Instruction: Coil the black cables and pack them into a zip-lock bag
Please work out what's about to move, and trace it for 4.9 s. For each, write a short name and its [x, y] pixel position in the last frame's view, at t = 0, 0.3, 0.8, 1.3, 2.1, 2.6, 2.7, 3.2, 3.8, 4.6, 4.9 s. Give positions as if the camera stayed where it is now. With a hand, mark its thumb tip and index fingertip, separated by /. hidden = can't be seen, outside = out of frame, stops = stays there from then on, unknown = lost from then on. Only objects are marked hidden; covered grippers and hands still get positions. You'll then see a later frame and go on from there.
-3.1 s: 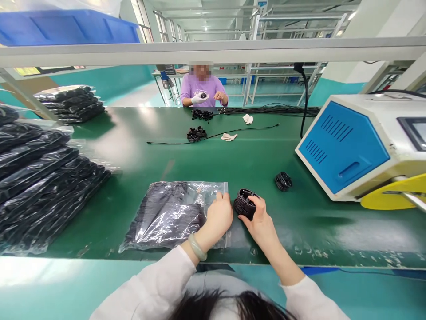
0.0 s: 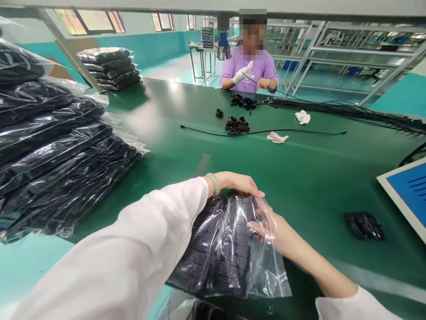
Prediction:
clear zip-lock bag of cables: [226, 244] [226, 244] [226, 242] [225, 241] [225, 249] [219, 247] [218, 248] [219, 246] [218, 244] [223, 255] [223, 251]
stacked row of coiled black cables: [237, 242] [233, 240] [231, 238] [228, 238] [235, 265] [220, 266] [217, 267] [213, 261] [210, 261] [223, 264] [223, 264]
left hand: [265, 198]/[257, 200] [265, 194]/[265, 189] [259, 192]/[250, 193] [255, 188]/[246, 193] [219, 284]/[233, 254] [247, 314]/[269, 288] [250, 288]/[262, 261] [256, 258]/[255, 237] [248, 249]/[253, 229] outside/[261, 306] outside
right hand: [249, 220]/[251, 195] [248, 222]/[247, 197] [251, 201]/[248, 193] [243, 195]/[242, 198] [267, 313]/[261, 267] [277, 286]/[269, 272] [279, 288]/[269, 281] [284, 296]/[276, 301] [281, 280]/[278, 272] outside outside

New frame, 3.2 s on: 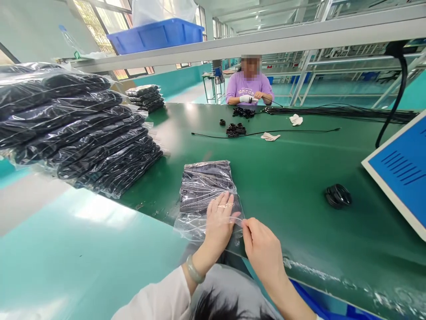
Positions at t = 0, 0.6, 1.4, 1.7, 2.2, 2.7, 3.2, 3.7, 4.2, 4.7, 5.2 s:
clear zip-lock bag of cables: [208, 198] [209, 201] [209, 201] [211, 202] [210, 202] [212, 205] [209, 211] [209, 211] [210, 217] stops
stacked row of coiled black cables: [203, 207] [203, 211] [209, 207] [209, 207] [206, 207] [207, 209] [199, 215] [202, 212] [201, 214] [203, 216] [207, 215]
left hand: [236, 212]/[235, 198] [232, 209]/[236, 195] [228, 255]/[235, 237] [204, 241]/[217, 252] [196, 228]/[209, 253] [205, 242]/[212, 271] [190, 245]/[198, 266] [191, 253]/[197, 274] [204, 264]/[210, 287] [205, 299]/[214, 291] [199, 236]/[200, 250]
right hand: [247, 224]/[244, 232] [251, 224]/[250, 220] [229, 243]/[223, 231] [222, 257]/[210, 247] [215, 225]/[208, 214] [213, 225]/[206, 223] [197, 229]/[190, 235] [197, 232]/[190, 232] [215, 226]/[201, 210] [219, 221]/[201, 203] [218, 220]/[204, 202]

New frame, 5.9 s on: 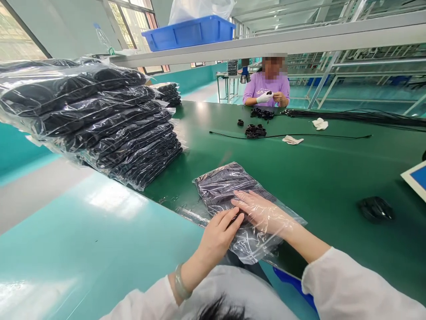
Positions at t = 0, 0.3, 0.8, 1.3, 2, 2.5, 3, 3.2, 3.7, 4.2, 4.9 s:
clear zip-lock bag of cables: [241, 208] [241, 207] [241, 206] [242, 206] [240, 201] [238, 200] [241, 207] [242, 206] [233, 189] [236, 196] [241, 204]
left hand: [233, 225]/[243, 216] [231, 228]/[242, 218] [231, 228]/[242, 217] [228, 230]/[242, 222] [254, 237]/[265, 219] [265, 251]/[273, 224] [265, 180]/[257, 184] [262, 180]/[256, 184] [288, 211]/[281, 208] [296, 208]/[298, 206] [223, 205]/[224, 222]
right hand: [248, 212]/[232, 202] [247, 213]/[233, 201] [245, 219]/[231, 200] [258, 227]/[253, 206] [261, 229]/[252, 217] [254, 224]/[249, 213] [261, 217]/[270, 199] [260, 215]/[269, 197] [255, 207]/[262, 193] [254, 205]/[247, 189] [263, 231]/[252, 215]

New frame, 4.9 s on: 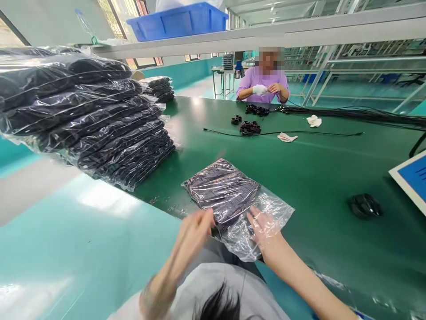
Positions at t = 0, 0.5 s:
left hand: [215, 205]/[217, 222] [248, 253]/[246, 272]
right hand: [255, 230]/[245, 214] [235, 232]/[226, 233]

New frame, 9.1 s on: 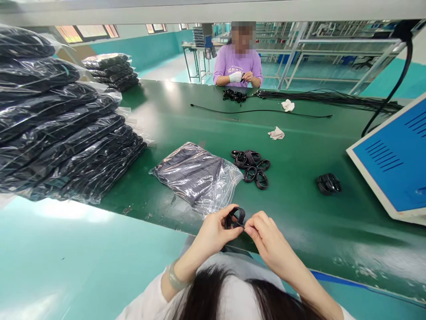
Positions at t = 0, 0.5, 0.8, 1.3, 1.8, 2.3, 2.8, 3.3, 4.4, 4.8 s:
coiled black cable: [235, 219] [237, 219] [240, 225] [235, 228] [238, 226] [241, 220] [245, 221] [246, 222] hidden hidden
coiled black cable: hidden hidden hidden hidden hidden hidden hidden [246, 197] [236, 222] [237, 223]
left hand: [243, 231]/[242, 210] [245, 231]/[246, 213] [247, 242]/[248, 218] [229, 234]/[243, 224] [244, 246]/[246, 219] [238, 227]/[242, 211] [244, 233]/[250, 209] [238, 207]/[241, 193] [238, 235]/[242, 207] [235, 238]/[245, 206]
right hand: [250, 227]/[249, 236] [249, 234]/[245, 238] [249, 234]/[251, 243] [243, 223]/[238, 232] [248, 214]/[244, 214] [246, 222]/[242, 209] [251, 210]/[250, 194] [251, 210]/[243, 207] [251, 222]/[255, 234] [246, 220]/[240, 227]

